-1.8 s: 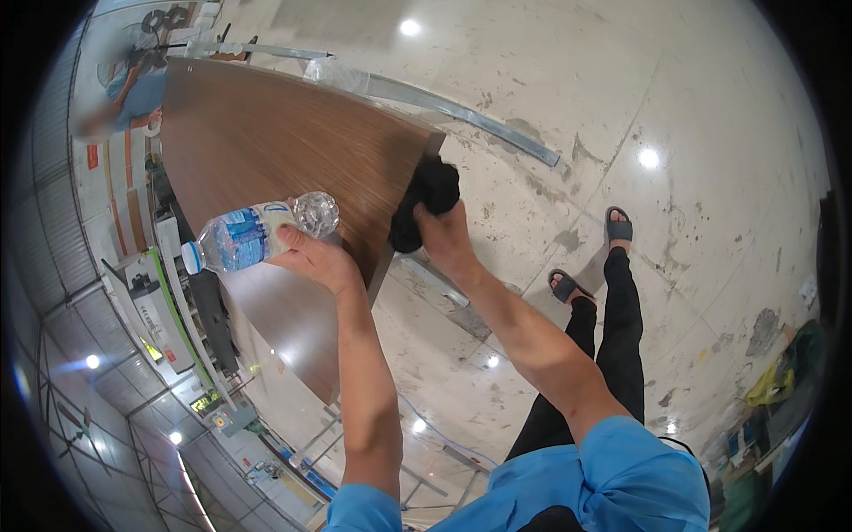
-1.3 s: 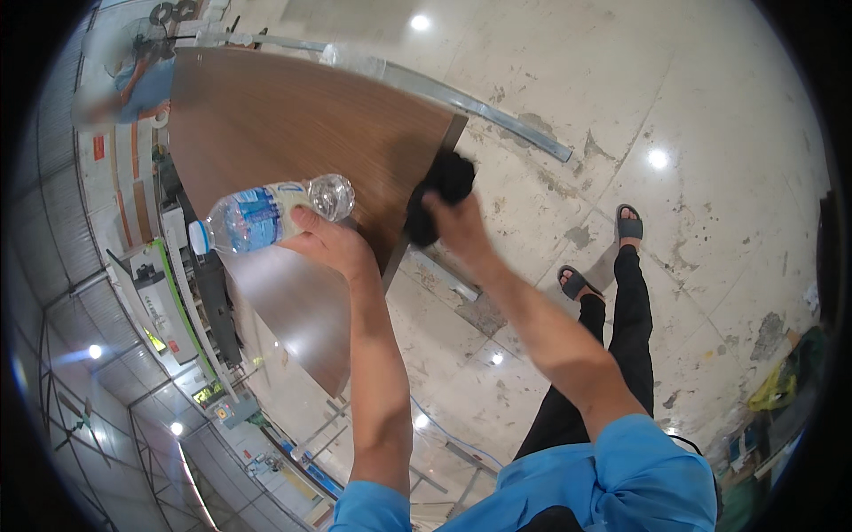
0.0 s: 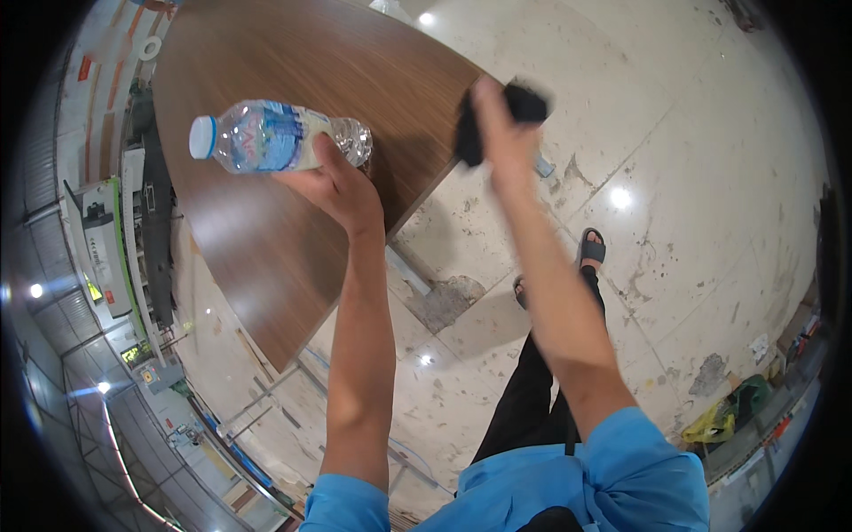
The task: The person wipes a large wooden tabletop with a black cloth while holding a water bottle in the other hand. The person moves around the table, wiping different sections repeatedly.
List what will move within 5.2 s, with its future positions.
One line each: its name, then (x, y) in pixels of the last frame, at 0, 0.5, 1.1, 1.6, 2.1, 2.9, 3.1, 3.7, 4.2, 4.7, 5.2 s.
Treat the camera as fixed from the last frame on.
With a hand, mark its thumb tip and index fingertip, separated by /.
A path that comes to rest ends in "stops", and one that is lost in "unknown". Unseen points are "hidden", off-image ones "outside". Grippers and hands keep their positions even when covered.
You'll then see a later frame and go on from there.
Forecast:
clear plastic water bottle: (282, 138) (314, 122) (307, 191) (295, 212) (330, 193) (395, 138) (402, 167) (388, 237) (391, 242) (312, 152) (272, 108)
black cloth: (499, 117) (523, 84) (485, 119) (503, 152) (532, 142) (403, 75) (355, 50) (214, 70) (237, 100) (323, 31) (378, 25)
left hand: (316, 138)/(279, 137) (355, 119)/(310, 120) (350, 170)/(336, 168) (330, 192)/(313, 186) (370, 169)/(340, 172) (421, 129)/(371, 140) (418, 143)/(374, 152) (399, 181)/(374, 217) (400, 186)/(375, 226) (330, 124)/(316, 138) (286, 86)/(278, 109)
right hand: (468, 99)/(471, 109) (504, 92)/(515, 80) (432, 78)/(463, 91) (433, 106)/(466, 109) (459, 97)/(489, 93) (433, 90)/(428, 95) (395, 55)/(391, 58) (236, 82)/(241, 85) (261, 91)/(275, 92) (346, 41)/(332, 46) (371, 22)/(384, 12)

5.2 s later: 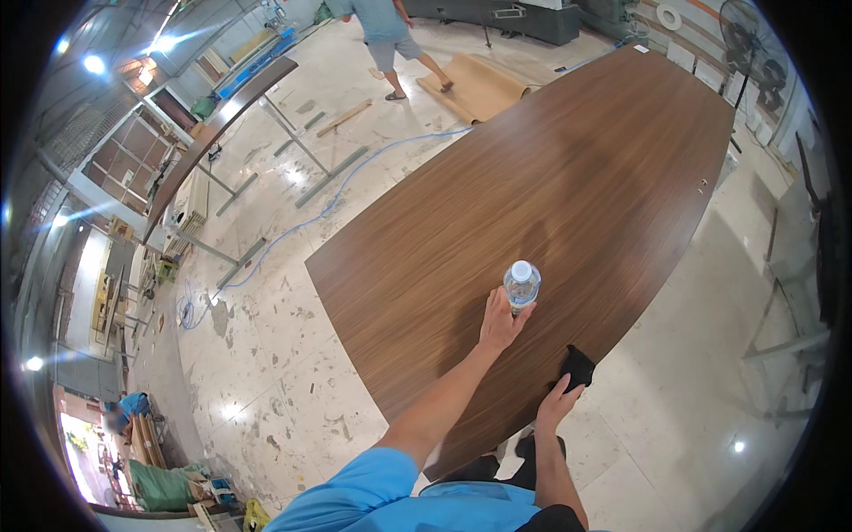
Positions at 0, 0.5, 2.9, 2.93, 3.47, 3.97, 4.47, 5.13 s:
clear plastic water bottle: (520, 286) (487, 280) (568, 288) (568, 287) (607, 157) (632, 127) (626, 133) (623, 129)
black cloth: (575, 368) (649, 270) (676, 138) (662, 143) (714, 150) (716, 124) (699, 128) (721, 123)
left hand: (534, 305)/(519, 289) (518, 293)/(509, 281) (585, 284)/(564, 272) (585, 282)/(563, 270) (625, 166)/(616, 165) (649, 140)/(635, 135) (642, 142)/(628, 142) (637, 140)/(621, 140)
right hand: (574, 369)/(590, 369) (647, 276)/(645, 282) (666, 153)/(666, 152) (658, 168)/(656, 166) (703, 156)/(703, 153) (707, 117)/(708, 117) (697, 135)/(695, 135) (716, 127)/(716, 124)

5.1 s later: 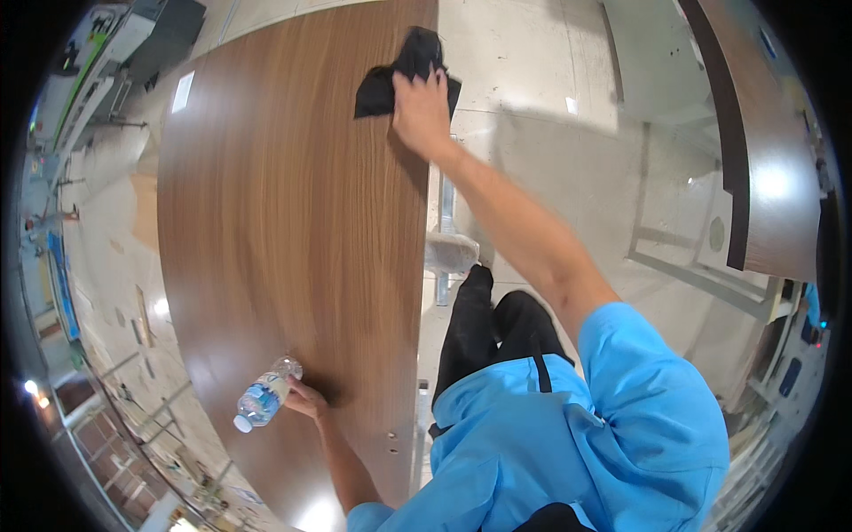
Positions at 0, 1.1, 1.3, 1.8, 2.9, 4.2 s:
clear plastic water bottle: (268, 394) (271, 204) (272, 210) (241, 176) (268, 206) (306, 198)
black cloth: (410, 76) (412, 179) (413, 132) (429, 87) (321, 47) (382, 42)
left hand: (286, 371)/(277, 368) (307, 190)/(299, 186) (306, 194)/(296, 193) (272, 146)/(255, 169) (289, 163)/(290, 195) (317, 165)/(316, 181)
right hand: (396, 110)/(396, 92) (406, 142)/(421, 141) (408, 125)/(421, 125) (407, 77)/(418, 79) (333, 51)/(324, 57) (376, 45)/(375, 46)

